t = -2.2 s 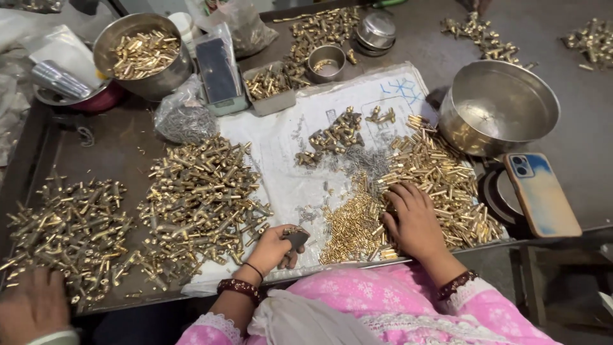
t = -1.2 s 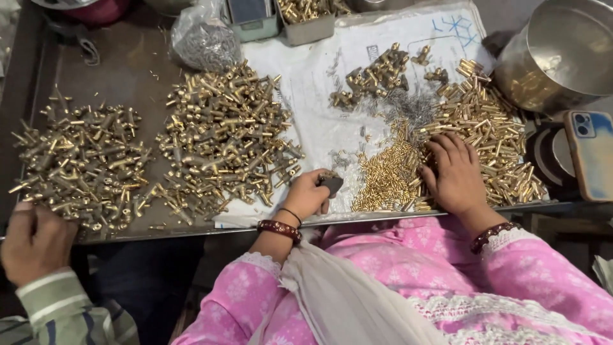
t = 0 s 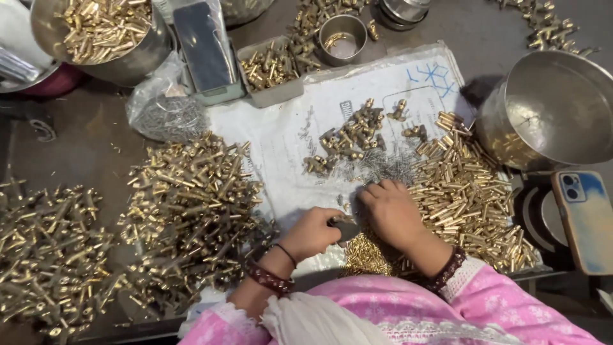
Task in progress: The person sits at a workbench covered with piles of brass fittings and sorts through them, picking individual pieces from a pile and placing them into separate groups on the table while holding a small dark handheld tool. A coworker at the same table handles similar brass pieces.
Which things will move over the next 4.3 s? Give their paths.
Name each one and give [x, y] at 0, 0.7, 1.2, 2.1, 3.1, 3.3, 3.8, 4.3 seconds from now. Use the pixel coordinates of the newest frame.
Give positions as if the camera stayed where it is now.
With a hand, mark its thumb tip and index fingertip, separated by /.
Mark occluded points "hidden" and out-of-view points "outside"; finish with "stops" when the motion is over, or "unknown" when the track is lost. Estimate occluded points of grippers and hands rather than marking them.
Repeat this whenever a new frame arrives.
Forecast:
small dark tool: [347, 229] [347, 252] [342, 230] [353, 240] [322, 206] stops
left hand: [339, 232]/[351, 224] [343, 256]/[354, 238] [340, 240]/[356, 222] [346, 246]/[364, 228] [322, 208]/[335, 217] [322, 205]/[337, 219] [318, 215]/[334, 225] [318, 209]/[331, 208]
right hand: [371, 206]/[364, 194] [354, 245]/[349, 236] [422, 143]/[418, 128] [375, 215]/[365, 200] [376, 205]/[371, 197] [355, 210]/[350, 201] [351, 204]/[347, 196] [332, 221]/[328, 214]

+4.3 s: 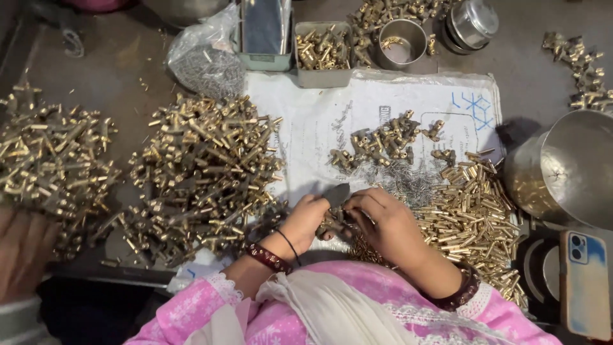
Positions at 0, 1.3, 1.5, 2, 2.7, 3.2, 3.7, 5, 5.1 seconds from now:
small dark tool: [336, 195] [335, 206] [334, 202] [334, 212] [335, 228] [330, 222] [346, 228] [330, 212] [331, 213]
brass valve fitting: hidden hidden hidden hidden [323, 214] [322, 211] [345, 216] [325, 203] [325, 205]
left hand: [334, 200]/[345, 203] [337, 207]/[346, 214] [331, 207]/[338, 214] [332, 214]/[337, 198] [331, 229]/[336, 214] [327, 223]/[331, 210] [341, 233]/[354, 218] [326, 216]/[341, 207] [327, 216]/[341, 208]
right hand: [354, 214]/[352, 206] [422, 156]/[420, 146] [439, 137]/[444, 120] [400, 159]/[404, 142] [390, 194]/[388, 186] [380, 196]/[377, 187] [372, 222]/[366, 214] [442, 172]/[448, 165] [439, 168]/[447, 163]

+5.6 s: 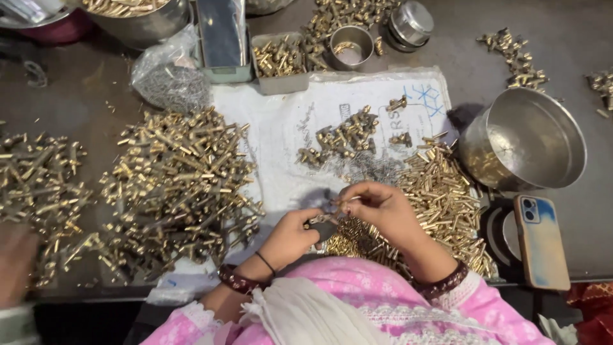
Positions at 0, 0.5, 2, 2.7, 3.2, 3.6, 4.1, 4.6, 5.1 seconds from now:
small dark tool: [323, 230] [325, 232] [295, 198] [307, 204] [126, 127] [251, 226] [265, 248] stops
brass valve fitting: [321, 218] [318, 223] [298, 220] [306, 228] hidden hidden hidden hidden hidden
left hand: [327, 230]/[337, 220] [324, 234]/[337, 224] [295, 200]/[310, 204] [305, 207]/[317, 217] [122, 135]/[119, 120] [244, 235]/[234, 190] [262, 258]/[252, 213] [266, 243]/[257, 215] [266, 248]/[259, 217]
right hand: [350, 208]/[345, 199] [345, 205]/[340, 195] [313, 213]/[309, 207] [317, 228]/[317, 219] [381, 224]/[381, 214] [410, 225]/[419, 208] [411, 234]/[422, 213] stops

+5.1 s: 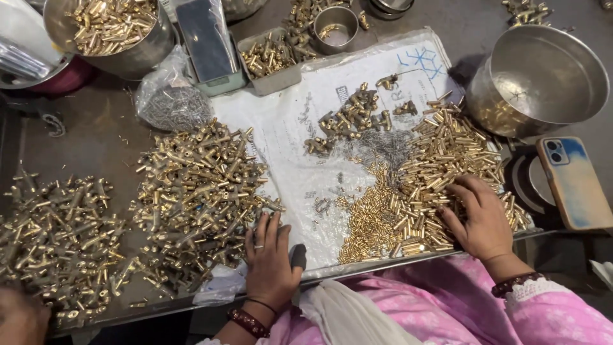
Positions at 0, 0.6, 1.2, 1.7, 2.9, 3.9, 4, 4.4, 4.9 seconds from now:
small dark tool: [298, 256] [296, 255] [291, 245] [291, 244] [293, 248] [343, 193] [346, 196] [283, 187] [346, 189]
brass valve fitting: [405, 108] [405, 108] [405, 108] [405, 108] [405, 108] [397, 119] [356, 162] [271, 187] [331, 190]
left hand: [298, 255]/[284, 226] [297, 251]/[282, 225] [292, 254]/[278, 221] [291, 253]/[279, 219] [296, 259]/[280, 222] [342, 194]/[318, 168] [343, 197]/[314, 171] [282, 195]/[275, 173] [350, 191]/[349, 181]
right hand: [443, 210]/[450, 186] [444, 208]/[452, 186] [448, 204]/[454, 180] [447, 206]/[451, 180] [448, 212]/[453, 184] [399, 125]/[393, 116] [364, 153]/[355, 146] [315, 184]/[308, 179] [323, 187]/[309, 179]

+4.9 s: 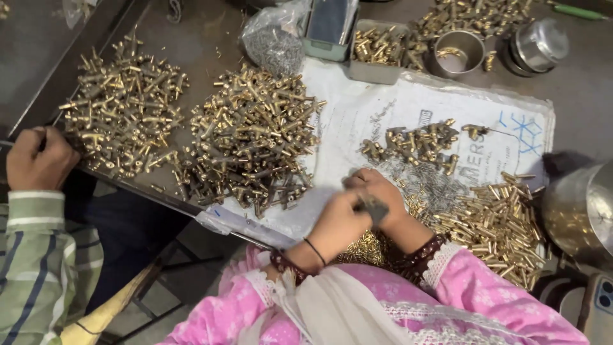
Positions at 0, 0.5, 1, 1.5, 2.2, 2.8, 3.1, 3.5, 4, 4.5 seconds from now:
small dark tool: [374, 210] [366, 231] [371, 231] [375, 233] [372, 241] [352, 206] [350, 196] [348, 201] [356, 201] [354, 200]
brass valve fitting: [361, 202] [358, 221] [369, 217] [370, 220] [368, 225] [349, 223] [352, 218] [351, 219] [356, 222] hidden
left hand: [377, 214]/[382, 205] [361, 236]/[367, 228] [363, 235]/[380, 218] [366, 237]/[388, 225] [369, 241]/[383, 229] [349, 209]/[361, 223] [348, 205]/[363, 224] [349, 201]/[360, 217] [357, 201]/[367, 216] [354, 205]/[353, 220]
right hand: [356, 197]/[348, 181] [367, 196]/[364, 191] [407, 203]/[400, 194] [496, 182]/[498, 178] [382, 222]/[381, 211] [387, 208]/[388, 202] [385, 212]/[383, 202] [366, 222]/[368, 214] [369, 223]/[373, 214] [457, 168]/[462, 156]

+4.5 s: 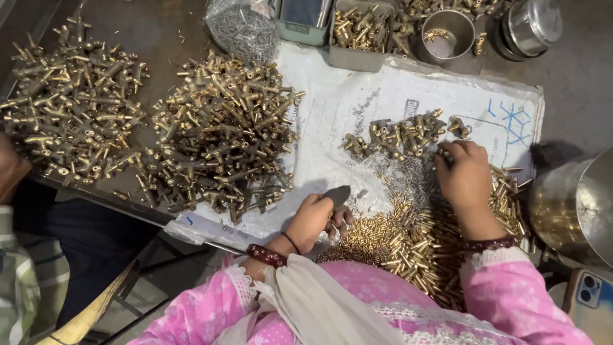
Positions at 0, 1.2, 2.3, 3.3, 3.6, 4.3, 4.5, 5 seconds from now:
small dark tool: [337, 196] [336, 221] [348, 221] [335, 201] [338, 199] [341, 201] [347, 204] [348, 215]
brass valve fitting: [450, 165] [450, 165] [450, 165] [450, 165] [450, 165] [450, 165] [450, 165] [417, 165]
left hand: [337, 201]/[337, 216] [332, 218]/[332, 210] [348, 223]/[361, 213] [339, 204]/[352, 212] [337, 202]/[349, 211] [339, 205]/[351, 211] [345, 205]/[358, 214] [345, 218]/[358, 212]
right hand: [439, 157]/[443, 145] [350, 197]/[351, 190] [418, 175]/[412, 169] [374, 208]/[372, 202] [367, 211]/[369, 204] [352, 225]/[355, 217] [369, 206]/[370, 201] [426, 162]/[422, 153]

